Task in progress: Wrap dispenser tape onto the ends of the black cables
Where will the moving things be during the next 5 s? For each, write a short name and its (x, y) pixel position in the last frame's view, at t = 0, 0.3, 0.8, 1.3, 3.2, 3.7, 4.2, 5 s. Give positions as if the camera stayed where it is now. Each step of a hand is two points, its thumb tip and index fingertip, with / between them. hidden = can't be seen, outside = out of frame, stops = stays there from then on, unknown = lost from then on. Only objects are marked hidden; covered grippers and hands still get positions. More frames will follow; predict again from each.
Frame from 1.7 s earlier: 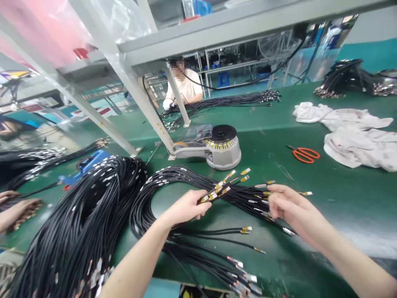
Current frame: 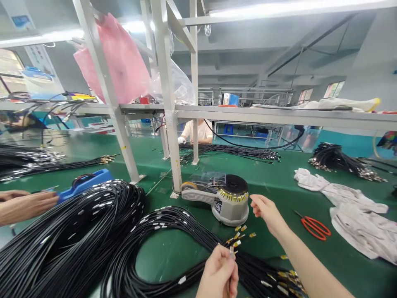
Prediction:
orange-handled scissors: (313, 226) (313, 226) (313, 226) (313, 226) (313, 226) (287, 245) (257, 267) (237, 259)
black cable with metal connector: (231, 258) (236, 264) (228, 262) (229, 267) (206, 255) (200, 251) (200, 252) (197, 253)
piece of yellow tape: hidden (248, 194) (246, 222) (236, 234) (216, 238) (207, 228) (207, 233) (205, 235)
left hand: (234, 253)/(231, 261) (237, 262)/(234, 265) (231, 249)/(226, 252) (234, 254)/(229, 255) (216, 237)/(213, 240) (206, 229)/(201, 231) (205, 232)/(203, 233) (204, 234)/(201, 238)
right hand: (252, 195)/(250, 199) (248, 189)/(248, 197) (247, 214)/(252, 226) (238, 248)/(237, 239) (285, 218)/(284, 214) unknown

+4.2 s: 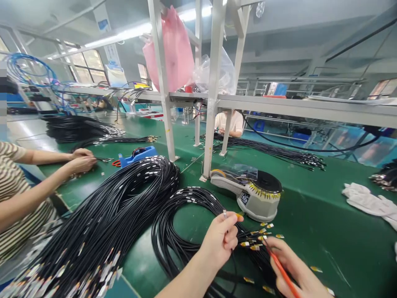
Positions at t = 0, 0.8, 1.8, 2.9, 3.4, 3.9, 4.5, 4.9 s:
orange-handled scissors: (280, 268) (257, 251) (260, 253) (256, 248) (257, 249) (255, 250) (255, 248) (263, 256)
right hand: (277, 267)/(268, 241) (242, 243)/(240, 227) (244, 244)/(239, 223) (243, 239)/(236, 225) (240, 240)/(235, 229) (239, 238)/(237, 232) (242, 241)/(241, 227) (249, 250)/(248, 229)

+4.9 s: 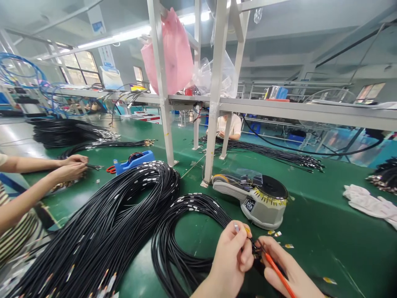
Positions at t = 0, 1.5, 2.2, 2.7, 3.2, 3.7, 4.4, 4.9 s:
orange-handled scissors: (277, 272) (273, 271) (313, 259) (318, 250) (323, 248) stops
black cable with metal connector: (239, 243) (241, 248) (249, 253) (264, 261) (274, 271) (278, 280) (260, 262) (261, 259)
piece of yellow tape: (247, 231) (252, 235) (254, 234) (255, 239) (259, 233) (274, 246) (266, 246) (264, 245)
left hand: (247, 227)/(246, 234) (252, 233)/(249, 238) (256, 236)/(249, 235) (266, 251)/(256, 242) (275, 264)/(259, 236) (285, 281)/(274, 251) (265, 246)/(263, 247) (267, 246)/(262, 247)
right hand: (263, 266)/(257, 240) (256, 262)/(247, 248) (304, 254)/(304, 243) (334, 253)/(319, 238) (282, 245)/(272, 239) (273, 246)/(275, 250) (269, 247)/(271, 253) (267, 246)/(269, 254)

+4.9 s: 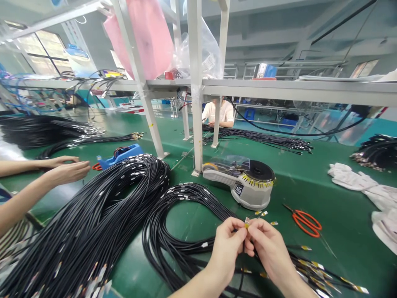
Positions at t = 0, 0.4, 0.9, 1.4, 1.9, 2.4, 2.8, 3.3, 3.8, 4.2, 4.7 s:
black cable with metal connector: (244, 238) (244, 240) (245, 240) (245, 242) (238, 239) (246, 243) (246, 243) (248, 246) (242, 242) (246, 247) (250, 256)
piece of yellow tape: (247, 225) (247, 226) (248, 227) (248, 227) (240, 224) (249, 228) (248, 229) (253, 234) (246, 225) (251, 233) (256, 239)
left hand: (249, 226)/(245, 228) (251, 227)/(245, 229) (250, 226)/(246, 228) (253, 231)/(246, 231) (239, 219)/(238, 226) (255, 237)/(247, 235) (250, 231)/(250, 238) (253, 233)/(252, 245) (247, 225)/(246, 238) (251, 230)/(249, 240) (256, 238)/(251, 246)
right hand: (250, 226)/(252, 233) (250, 225)/(253, 232) (250, 225)/(253, 233) (250, 226)/(254, 234) (251, 222)/(252, 231) (251, 225)/(253, 232) (249, 225)/(250, 232) (258, 224)/(260, 233) (252, 225)/(245, 222) (253, 229)/(258, 241) (258, 236)/(264, 247)

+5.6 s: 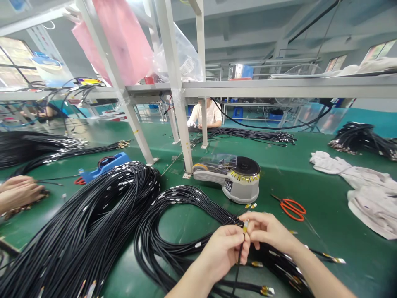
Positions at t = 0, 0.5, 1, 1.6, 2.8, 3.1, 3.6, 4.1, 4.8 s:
black cable with metal connector: (241, 245) (245, 245) (240, 230) hidden hidden hidden hidden hidden hidden
piece of yellow tape: (245, 228) (249, 228) (248, 219) hidden hidden hidden hidden hidden hidden
black cable with metal connector: hidden outside outside outside (240, 246) (227, 227) (217, 218) (218, 223) (217, 224)
piece of yellow tape: hidden hidden hidden hidden hidden hidden (260, 174) (241, 206) (222, 217)
left hand: (247, 234)/(248, 242) (250, 246)/(252, 250) (246, 247)/(247, 223) outside (246, 251)/(241, 252) (233, 226)/(227, 231) (222, 212)/(223, 218) (223, 216)/(223, 221) (222, 217)/(223, 218)
right hand: (247, 234)/(241, 224) (250, 222)/(253, 230) outside (285, 287)/outside (241, 245)/(242, 252) (260, 205)/(256, 203) (260, 170)/(262, 174) (242, 206)/(241, 208) (223, 217)/(224, 224)

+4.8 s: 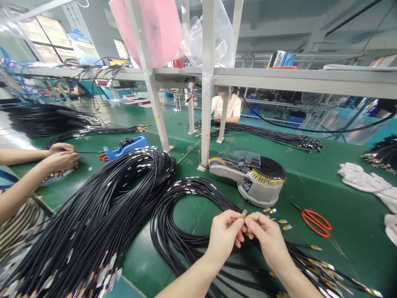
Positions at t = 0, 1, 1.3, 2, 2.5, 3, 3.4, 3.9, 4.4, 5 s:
black cable with metal connector: (240, 225) (242, 230) (233, 224) (240, 225) (244, 231) (249, 240) (244, 233) (245, 234) (256, 238) hidden
piece of yellow tape: (244, 219) (245, 223) (239, 219) (244, 217) (247, 222) (253, 231) (248, 222) (250, 223) (265, 233) hidden
left hand: (244, 218)/(245, 220) (247, 225)/(246, 233) (235, 212)/(235, 225) (246, 219)/(239, 223) (247, 221)/(244, 230) (254, 229)/(254, 242) (250, 227)/(250, 233) (251, 228)/(251, 232) (257, 265)/(265, 241) (255, 272)/(256, 265)
right hand: (245, 219)/(246, 227) (245, 222)/(247, 231) (242, 222)/(244, 235) (246, 217)/(244, 223) (248, 218)/(248, 229) (253, 225)/(254, 233) (252, 216)/(245, 222) (256, 219)/(249, 221) outside outside

